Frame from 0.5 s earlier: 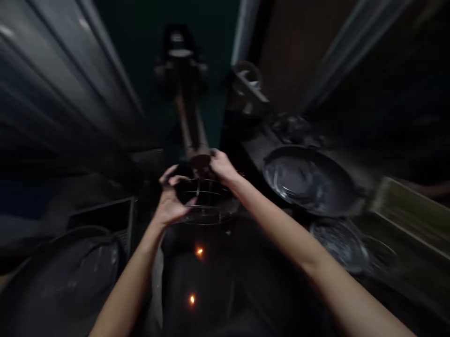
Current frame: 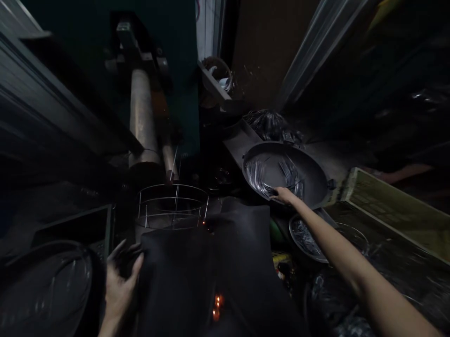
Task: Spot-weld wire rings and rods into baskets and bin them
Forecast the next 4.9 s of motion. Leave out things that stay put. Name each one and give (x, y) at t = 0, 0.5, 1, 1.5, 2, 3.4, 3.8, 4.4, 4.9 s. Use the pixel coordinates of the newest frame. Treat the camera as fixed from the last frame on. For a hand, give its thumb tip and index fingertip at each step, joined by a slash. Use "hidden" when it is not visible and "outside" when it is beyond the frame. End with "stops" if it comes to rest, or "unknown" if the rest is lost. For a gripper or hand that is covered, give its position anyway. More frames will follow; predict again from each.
round wire basket: (173, 210) (173, 210) (173, 210) (175, 212) (177, 205) (215, 294) (205, 273) (207, 271) (200, 274)
curved wire handle: (174, 167) (174, 167) hidden hidden hidden (206, 201) (204, 203) (204, 199) (199, 201)
curved wire handle: hidden (297, 185) (214, 179) (191, 166) (159, 174) (203, 211) (201, 211) (201, 206) (192, 216)
left hand: (143, 255)/(126, 241) (265, 243)/(264, 214) (214, 225)/(221, 224) (156, 227)/(138, 192) (152, 210)/(122, 192) (153, 289)/(166, 243) (197, 242)/(207, 227) (195, 241)/(206, 233) (196, 234)/(200, 230)
right hand: (267, 196)/(274, 194) (297, 149)/(306, 164) (199, 212)/(206, 210) (181, 167)/(187, 168) (157, 171)/(173, 170) (236, 212)/(231, 212) (198, 193)/(190, 189) (202, 190)/(189, 181) (203, 250)/(195, 237)

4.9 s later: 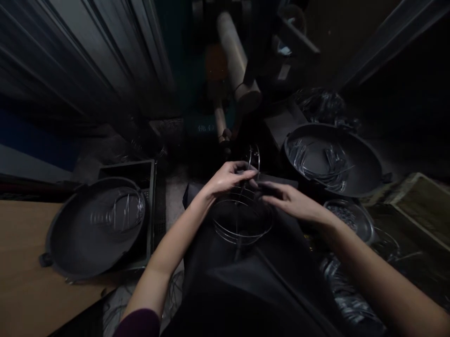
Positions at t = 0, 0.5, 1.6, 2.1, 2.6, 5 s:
round wire basket: (243, 215) (240, 212) (229, 158) (230, 154) (237, 158) (264, 192)
curved wire handle: (258, 159) (254, 158) (246, 126) (245, 130) (245, 134) (260, 154)
left hand: (264, 171)/(260, 174) (225, 229)/(233, 212) (222, 167)/(217, 149) (221, 157)/(217, 136) (220, 159)/(211, 136) (250, 164)/(253, 166)
right hand: (256, 193)/(247, 183) (240, 187)/(243, 186) (233, 127)/(239, 128) (229, 119)/(243, 125) (240, 114)/(246, 118) (225, 199)/(224, 198)

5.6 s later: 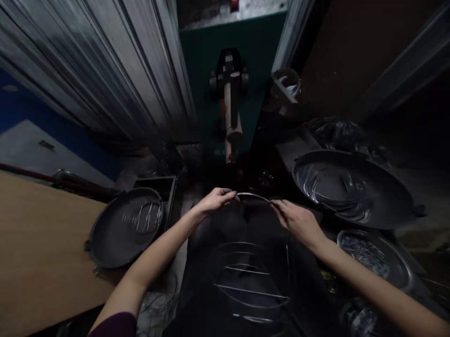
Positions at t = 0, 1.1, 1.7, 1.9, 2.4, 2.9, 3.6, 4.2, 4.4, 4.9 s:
round wire basket: (251, 275) (242, 244) (236, 242) (234, 238) (239, 240) (239, 225) (230, 192) (213, 186) (210, 185) (209, 181)
curved wire handle: (253, 195) (232, 161) (233, 161) (231, 159) (239, 161) (244, 154) (261, 163) (237, 167) (234, 166) (229, 166)
curved wire handle: (253, 195) (232, 161) (233, 161) (231, 159) (239, 161) (244, 154) (262, 166) (239, 173) (236, 172) (231, 172)
short metal rod: hidden hidden hidden hidden hidden hidden hidden (288, 197) (243, 173) (234, 165)
left hand: (237, 189)/(238, 199) (225, 163)/(228, 162) (223, 163)/(224, 165) (222, 163)/(222, 167) (227, 162)/(227, 166) (201, 220)/(209, 233) (208, 177)/(214, 183) (198, 179)/(202, 179) (195, 179)/(200, 178) (195, 177)/(201, 177)
right hand: (272, 204)/(268, 199) (248, 165)/(240, 161) (240, 163)/(242, 163) (239, 162)/(243, 164) (251, 167)/(253, 172) (275, 172)/(271, 176) (356, 251)/(361, 253) (293, 200)/(295, 202) (243, 174)/(245, 176) (234, 166)/(239, 168)

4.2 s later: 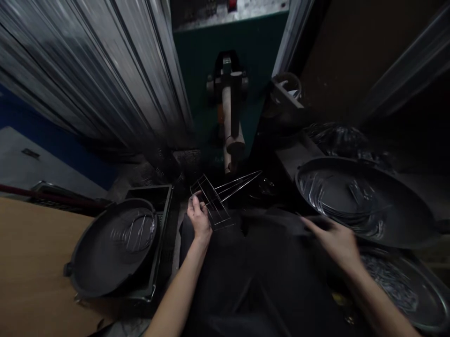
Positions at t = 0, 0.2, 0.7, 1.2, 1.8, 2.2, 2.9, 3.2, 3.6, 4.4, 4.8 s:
round wire basket: (212, 202) (208, 201) (207, 196) (207, 197) (203, 192) (203, 207) (222, 223) (225, 213) (220, 206) (206, 200) (206, 198)
curved wire handle: (239, 180) (236, 179) (230, 179) (228, 177) (223, 170) (223, 186) (245, 178) (249, 181) (246, 183) (232, 181) (230, 179)
curved wire handle: (241, 187) (238, 186) (233, 186) (230, 184) (227, 180) (227, 200) (248, 179) (251, 184) (249, 190) (235, 189) (232, 187)
short metal rod: (298, 214) (246, 187) (236, 179) (234, 177) hidden hidden hidden hidden hidden hidden hidden
left hand: (195, 195)/(200, 193) (192, 194)/(197, 192) (191, 192)/(198, 190) (191, 189)/(198, 188) (187, 183)/(193, 182) (195, 205)/(199, 203) (200, 204)/(207, 208) (201, 199)/(207, 202) (202, 195)/(206, 200) (189, 193)/(196, 198) (188, 189)/(196, 194)
right hand: (304, 219)/(306, 221) (246, 189)/(249, 191) (236, 180)/(241, 181) (235, 177)/(241, 179) (242, 184)/(246, 186) (224, 194)/(222, 193) (247, 248)/(240, 244) (376, 272)/(379, 271) (386, 275)/(402, 288) (239, 184)/(242, 185) (236, 181)/(240, 182)

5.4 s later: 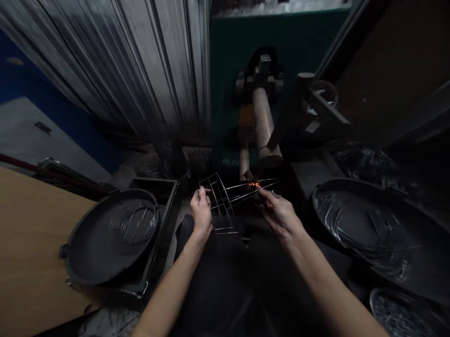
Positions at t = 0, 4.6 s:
left hand: (202, 184)/(210, 192) (339, 300)/(349, 301)
right hand: (255, 187)/(260, 188) (384, 181)/(361, 190)

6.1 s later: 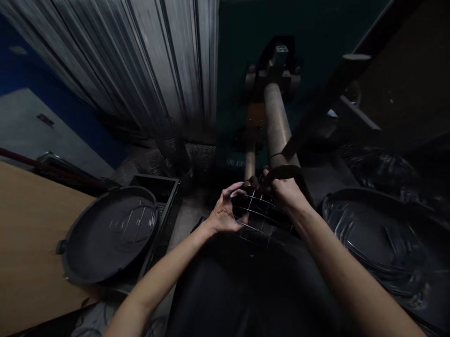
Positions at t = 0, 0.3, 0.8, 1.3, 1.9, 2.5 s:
curved wire handle: (259, 187) (266, 191) (267, 185) (277, 188) stops
left hand: (248, 216)/(240, 185) (247, 209)/(241, 177) (247, 205)/(242, 175) (212, 220)/(194, 192) (320, 304)/(338, 297) (434, 334)/(418, 317)
right hand: (260, 168)/(268, 172) (259, 167)/(265, 166) (260, 163)/(265, 165) (362, 239)/(359, 236) (379, 264)/(373, 257) outside

